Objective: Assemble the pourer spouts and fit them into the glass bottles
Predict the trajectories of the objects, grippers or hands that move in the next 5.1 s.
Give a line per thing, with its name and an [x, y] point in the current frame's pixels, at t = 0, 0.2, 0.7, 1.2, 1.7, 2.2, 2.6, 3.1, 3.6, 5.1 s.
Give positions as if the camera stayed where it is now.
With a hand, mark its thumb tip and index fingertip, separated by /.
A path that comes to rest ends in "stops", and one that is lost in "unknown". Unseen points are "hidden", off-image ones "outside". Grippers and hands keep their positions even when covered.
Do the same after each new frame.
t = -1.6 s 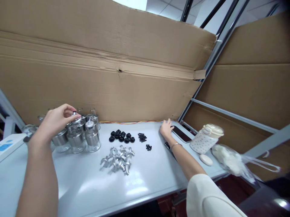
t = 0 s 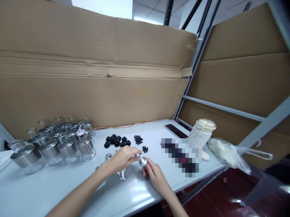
silver metal pourer spout: [142, 161] [143, 162] [143, 162] [142, 162] [145, 160] [141, 163] [140, 161] [136, 158] [131, 149] [131, 149]
left hand: [140, 158]/[142, 156] [140, 158]/[142, 157] [140, 156]/[137, 158] [140, 156]/[135, 161] [143, 157]/[140, 161] [139, 158]/[133, 163] [136, 154]/[133, 158] [138, 154]/[135, 156] [136, 155]/[132, 141] [133, 158]/[136, 152]
right hand: [145, 162]/[143, 170] [145, 162]/[144, 172] [144, 163]/[143, 172] [144, 164]/[142, 173] [146, 164]/[147, 172] [145, 167]/[141, 170] [145, 163]/[142, 164] [137, 160]/[139, 161] [130, 148]/[133, 149] [143, 134]/[140, 136]

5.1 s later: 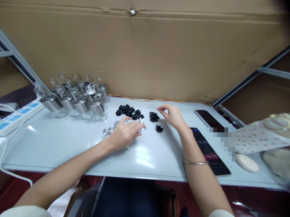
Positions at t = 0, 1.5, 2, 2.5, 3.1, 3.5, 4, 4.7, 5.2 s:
silver metal pourer spout: [141, 122] [133, 114] [131, 112] [133, 115] [133, 115] [133, 114] [134, 115] [133, 117] [133, 119]
black ribbed stopper: hidden [142, 115] [137, 117] [138, 119] [136, 118] [136, 117] [136, 119] [134, 120] [134, 121]
left hand: [140, 132]/[145, 128] [135, 122]/[135, 110] [130, 116]/[132, 107] [132, 121]/[137, 110] [132, 120]/[135, 110] [131, 118]/[135, 111] [132, 119]/[136, 112] [133, 126]/[135, 114] [132, 126]/[136, 117]
right hand: [160, 111]/[157, 112] [143, 118]/[144, 116] [139, 121]/[142, 118] [141, 113]/[140, 119] [139, 116]/[141, 121] [136, 123]/[134, 112] [138, 124]/[134, 114] [138, 125]/[136, 118] [138, 126]/[136, 121]

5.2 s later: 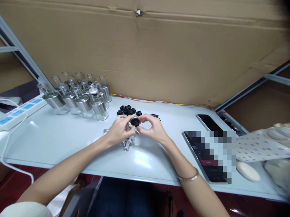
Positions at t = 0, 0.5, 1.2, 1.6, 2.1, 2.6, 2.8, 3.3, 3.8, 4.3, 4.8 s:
black spout cap with strap: hidden hidden hidden hidden hidden hidden [157, 121] [157, 123] [155, 120] [141, 115] [140, 115]
left hand: [133, 127]/[137, 118] [133, 128]/[138, 122] [133, 129]/[138, 118] [134, 124]/[137, 117] [135, 125]/[136, 117] [135, 125]/[135, 121] [134, 124]/[138, 120] [134, 125]/[137, 122] [135, 126]/[133, 124] [137, 129]/[136, 114] [137, 129]/[138, 113]
right hand: [139, 127]/[138, 122] [139, 129]/[139, 126] [139, 128]/[139, 126] [138, 124]/[139, 121] [138, 122]/[135, 121] [161, 117]/[157, 117] [160, 121]/[156, 122] [161, 125]/[159, 125] [156, 119]/[155, 120] [144, 116]/[143, 118] [145, 117]/[142, 118]

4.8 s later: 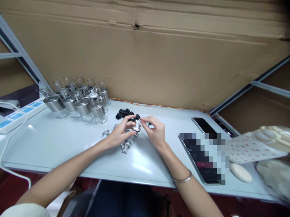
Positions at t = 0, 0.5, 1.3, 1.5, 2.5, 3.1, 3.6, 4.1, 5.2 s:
silver metal pourer spout: [136, 127] [135, 124] [134, 124] [134, 123] [134, 122] [137, 123] [153, 116] [161, 117] [169, 128]
black ribbed stopper: hidden hidden hidden hidden hidden [134, 123] [149, 118] [157, 118] [164, 130]
black spout cap with strap: [138, 119] [138, 118] [137, 117] [136, 117] [136, 116] [143, 119] [160, 111] [170, 113] [179, 129]
glass bottle with steel sleeve: [84, 108] [84, 108] [84, 108] [84, 108] [84, 108] [84, 108] [83, 108] hidden [148, 143]
left hand: [135, 132]/[136, 117] [135, 128]/[135, 114] [133, 129]/[134, 114] [133, 129]/[133, 114] [134, 127]/[133, 114] [131, 128]/[136, 118] [80, 95]/[75, 90] unknown
right hand: [142, 120]/[140, 121] [141, 122]/[139, 119] [131, 132]/[134, 118] [132, 131]/[135, 114] [135, 127]/[133, 117] [141, 121]/[139, 116] [157, 114]/[159, 108] [168, 115]/[168, 109] [177, 134]/[167, 123]

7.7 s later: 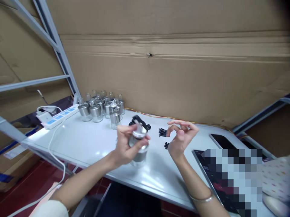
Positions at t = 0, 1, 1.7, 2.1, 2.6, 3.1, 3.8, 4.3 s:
silver metal pourer spout: [140, 131] [101, 103] [100, 101] stops
glass bottle with steel sleeve: [139, 149] [104, 115] stops
silver metal pourer spout: [146, 142] [146, 142] [146, 142] [146, 142] [145, 141] [150, 131] [150, 136] [150, 138]
left hand: [144, 141]/[134, 132] [115, 109]/[102, 100] [116, 113]/[105, 102] [137, 122]/[138, 117] [141, 131]/[145, 128] [147, 142]/[149, 135] [149, 145]/[153, 140] [150, 146]/[153, 141]
right hand: [180, 129]/[182, 126] [167, 127]/[164, 126] [169, 127]/[166, 125] [163, 127]/[160, 129] [151, 144]/[149, 144] [154, 132]/[148, 131] [164, 132]/[161, 133] [166, 139]/[167, 141]

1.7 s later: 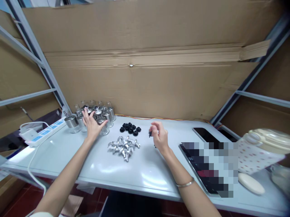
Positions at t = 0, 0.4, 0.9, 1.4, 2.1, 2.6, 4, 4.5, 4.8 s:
silver metal pourer spout: [137, 144] [137, 144] [136, 143] [138, 133] [138, 137] [139, 139] stops
tiny black plug: hidden hidden hidden hidden hidden [154, 141] [143, 135] stops
left hand: [107, 120]/[94, 111] [126, 126]/[126, 121] [130, 135]/[134, 131] [137, 144]/[138, 137] [139, 146]/[142, 141] [139, 147]/[142, 142] stops
right hand: [153, 126]/[151, 125] [149, 127]/[147, 130] [141, 145]/[140, 146] [142, 133]/[137, 133] [152, 132]/[150, 134] [155, 139]/[156, 141] [144, 136]/[145, 134] [143, 138]/[144, 135] [143, 136]/[145, 134]

